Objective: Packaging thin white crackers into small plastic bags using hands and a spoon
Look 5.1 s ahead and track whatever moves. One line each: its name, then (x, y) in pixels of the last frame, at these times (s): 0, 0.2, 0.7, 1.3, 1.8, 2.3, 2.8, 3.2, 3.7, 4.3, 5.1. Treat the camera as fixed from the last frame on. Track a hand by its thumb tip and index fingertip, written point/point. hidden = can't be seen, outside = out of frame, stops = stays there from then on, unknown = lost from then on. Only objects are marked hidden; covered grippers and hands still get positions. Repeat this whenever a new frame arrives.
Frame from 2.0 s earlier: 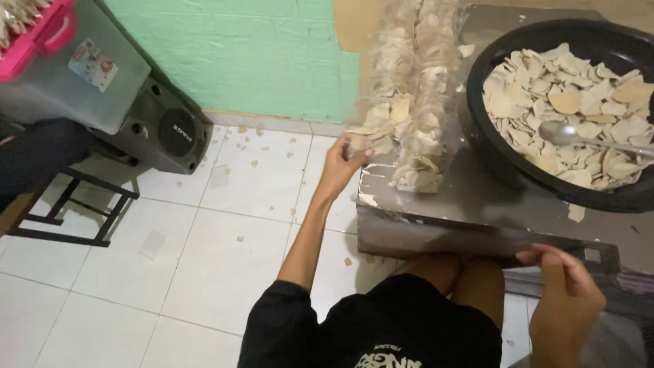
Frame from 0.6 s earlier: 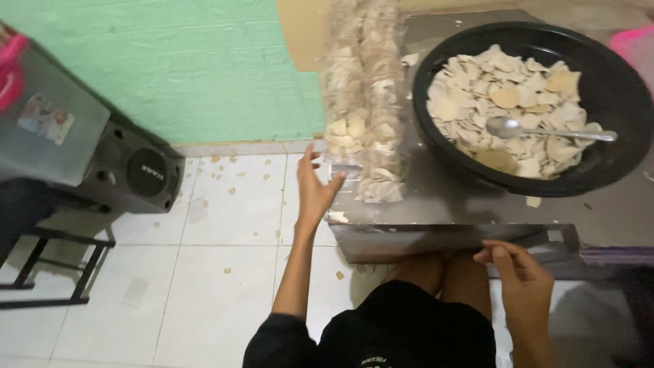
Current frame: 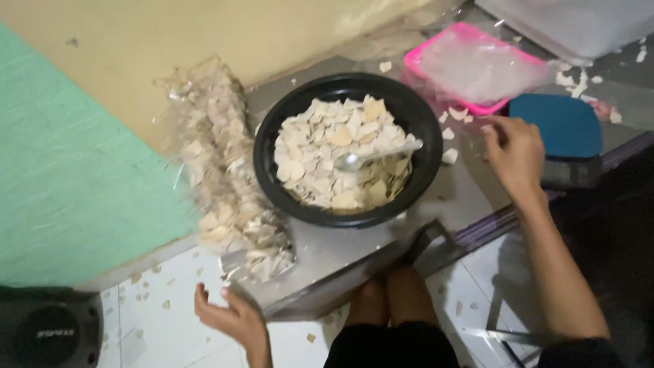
small clear plastic bag: hidden hidden (472, 64) (544, 42) (401, 224) (355, 265) (364, 263) (386, 251) (367, 292) (365, 305) (378, 294)
left hand: (221, 292)/(199, 286) (226, 288)/(201, 283) (231, 272)/(204, 277) (231, 281)/(203, 279) (360, 270)/(378, 248) (327, 275)/(332, 269) (352, 272)/(354, 290) (374, 286)/(381, 263) (334, 302)/(325, 264) (368, 319)/(358, 301) (347, 281)/(339, 264)
right hand: (489, 129)/(486, 121) (471, 91)/(468, 78) (465, 75)/(472, 91) (548, 48)/(541, 49) (435, 257)/(421, 249) (364, 311)/(355, 299) (375, 315)/(363, 297) (406, 281)/(409, 247) (385, 288)/(384, 286) (378, 292)/(377, 294) (397, 309)/(395, 309)

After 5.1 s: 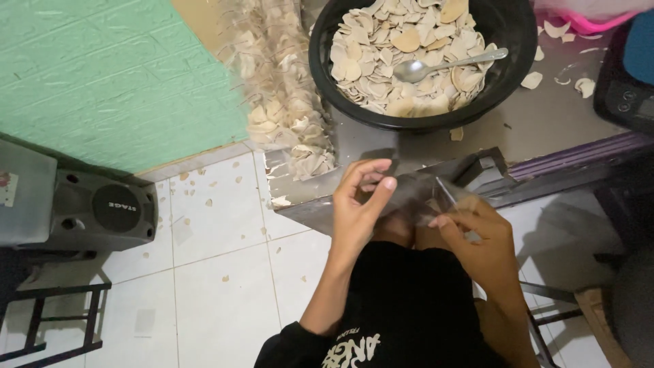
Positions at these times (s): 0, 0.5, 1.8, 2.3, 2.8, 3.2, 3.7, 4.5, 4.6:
small clear plastic bag: (421, 199) (418, 188) (368, 197) (370, 198) (376, 202) (375, 200) (369, 193) (386, 74) (395, 74)
metal spoon: (446, 65) (446, 65) (444, 71) (416, 41) (396, 55) hidden hidden (476, 40) (491, 33)
left hand: (393, 179)/(387, 164) (407, 185)/(415, 171) (325, 159)/(331, 126) (333, 158)/(343, 134) (341, 162)/(348, 138) (339, 162)/(346, 138) (331, 155)/(338, 126) (334, 50)/(330, 35) (341, 46)/(340, 30)
right hand: (436, 219)/(434, 218) (473, 213)/(433, 182) (460, 74)/(449, 66) (425, 40)/(418, 44) (409, 58)/(409, 60) (387, 87)/(391, 87) (371, 90)/(405, 76) (470, 35)/(525, 57) (487, 29)/(541, 24)

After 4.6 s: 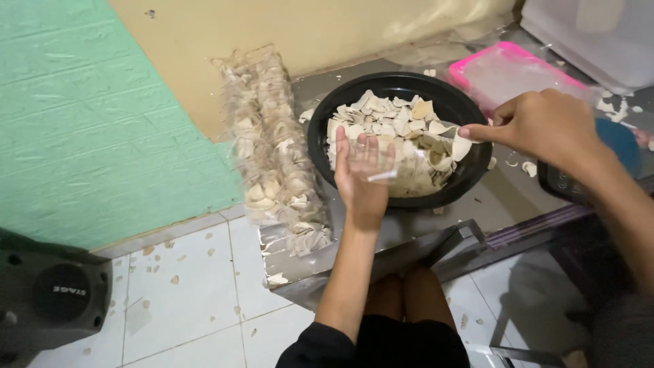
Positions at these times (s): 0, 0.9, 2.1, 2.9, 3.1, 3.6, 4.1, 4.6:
small clear plastic bag: (390, 164) (372, 153) (372, 150) stops
metal spoon: (460, 133) (441, 98) (424, 148) (454, 120) (462, 105) (396, 132) (440, 112) (427, 93)
left hand: (345, 142)/(341, 128) (336, 142)/(340, 134) (328, 145)/(344, 141) (329, 146)/(338, 141) (331, 145)/(338, 137) (331, 144)/(341, 132) (327, 149)/(340, 137) (328, 148)/(342, 137)
right hand: (461, 134)/(498, 130) (458, 97)/(483, 98) (406, 160)/(441, 156) (438, 126)/(472, 135) (447, 115)/(495, 118) (385, 144)/(441, 128) (458, 108)/(456, 102) (451, 91)/(454, 78)

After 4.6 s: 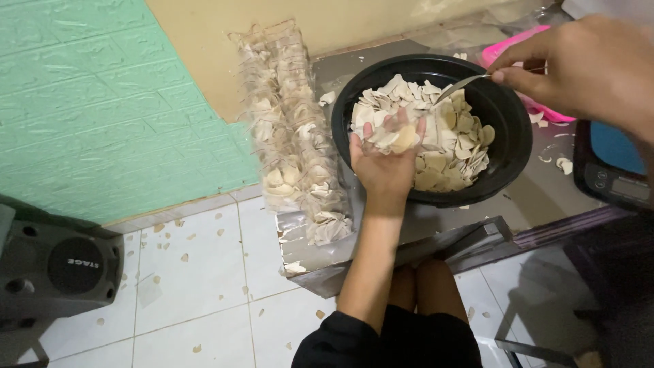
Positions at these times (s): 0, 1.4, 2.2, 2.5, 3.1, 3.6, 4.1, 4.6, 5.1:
metal spoon: (470, 80) (449, 160) hidden hidden (488, 123) (447, 126) (440, 105) (469, 123) (436, 126)
left hand: (354, 136)/(368, 124) (350, 135)/(363, 123) (352, 134)/(362, 121) (351, 135)/(361, 120) (351, 135)/(359, 121) (352, 136)/(360, 119) (354, 137)/(364, 124) (355, 132)/(371, 117) (362, 129)/(405, 112)
right hand: (499, 78)/(502, 65) (456, 160)/(468, 156) (432, 163)/(482, 180) (445, 171)/(454, 170) (473, 122)/(517, 146) (427, 129)/(477, 147) (439, 104)/(449, 99) (493, 126)/(478, 122) (460, 130)/(443, 123)

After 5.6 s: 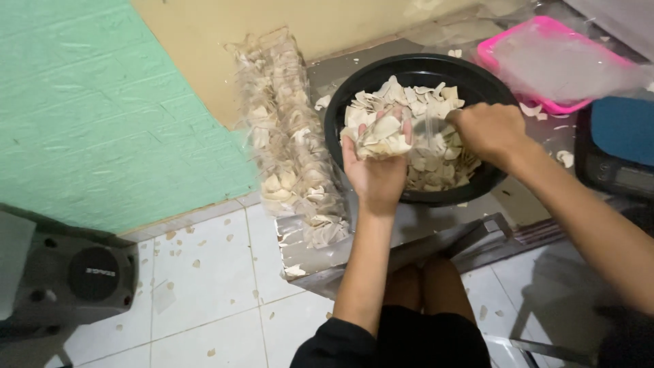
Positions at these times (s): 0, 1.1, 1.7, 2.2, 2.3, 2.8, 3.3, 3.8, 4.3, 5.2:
small clear plastic bag: (391, 138) (393, 135) (394, 136) (392, 134) (392, 136) (392, 136) (392, 137) (388, 137) (394, 138) (435, 167)
metal spoon: (446, 124) (456, 136) (449, 110) (447, 125) (449, 130) (439, 136) (448, 135) (448, 109) (458, 140) hidden
left hand: (345, 135)/(366, 125) (346, 133)/(362, 117) (350, 135)/(364, 118) (345, 133)/(358, 126) (343, 132)/(357, 126) (345, 132)/(359, 126) (342, 134)/(356, 128) (344, 139)/(354, 124) (342, 140)/(357, 127) (413, 178)/(429, 154)
right hand: (459, 124)/(457, 128) (462, 146)/(451, 154) (462, 107)/(457, 112) (462, 128)/(465, 128) (459, 129)/(457, 129) (444, 134)/(448, 138) (451, 139)/(442, 140) (462, 106)/(462, 115) (473, 145)/(462, 136) (478, 111)/(461, 101)

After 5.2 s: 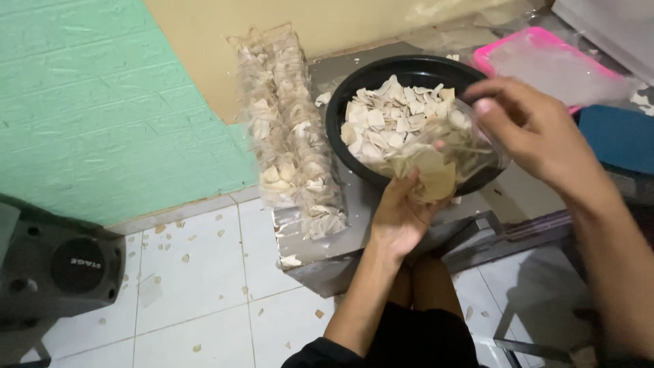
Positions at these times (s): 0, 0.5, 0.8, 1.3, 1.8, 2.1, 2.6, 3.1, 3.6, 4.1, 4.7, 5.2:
small clear plastic bag: (437, 162) (434, 184) (431, 183) (346, 177) (310, 176) (310, 179) (325, 180) (342, 177) (372, 176) (333, 179) (310, 184) (308, 187)
metal spoon: hidden hidden hidden (444, 150) (411, 124) (407, 141) (407, 152) (448, 114) (462, 87) (441, 144) (400, 113) (393, 122)
left hand: (417, 171)/(431, 149) (420, 196)/(421, 167) (411, 201)/(413, 162) (323, 185)/(341, 163) (294, 190)/(308, 164) (292, 188)/(305, 168) (308, 186)/(313, 165) (324, 183)/(331, 164) (339, 182)/(365, 164) (309, 190)/(323, 162) (288, 194)/(303, 171) (286, 196)/(303, 175)
right hand: (483, 107)/(465, 98) (472, 196)/(470, 162) (475, 195)/(472, 187) (449, 144)/(456, 147) (434, 124)/(426, 123) (422, 137)/(417, 137) (423, 147)/(414, 147) (484, 110)/(475, 112) (494, 79)/(491, 80) (458, 139)/(460, 138) (419, 118)/(420, 119) (408, 120)/(405, 127)

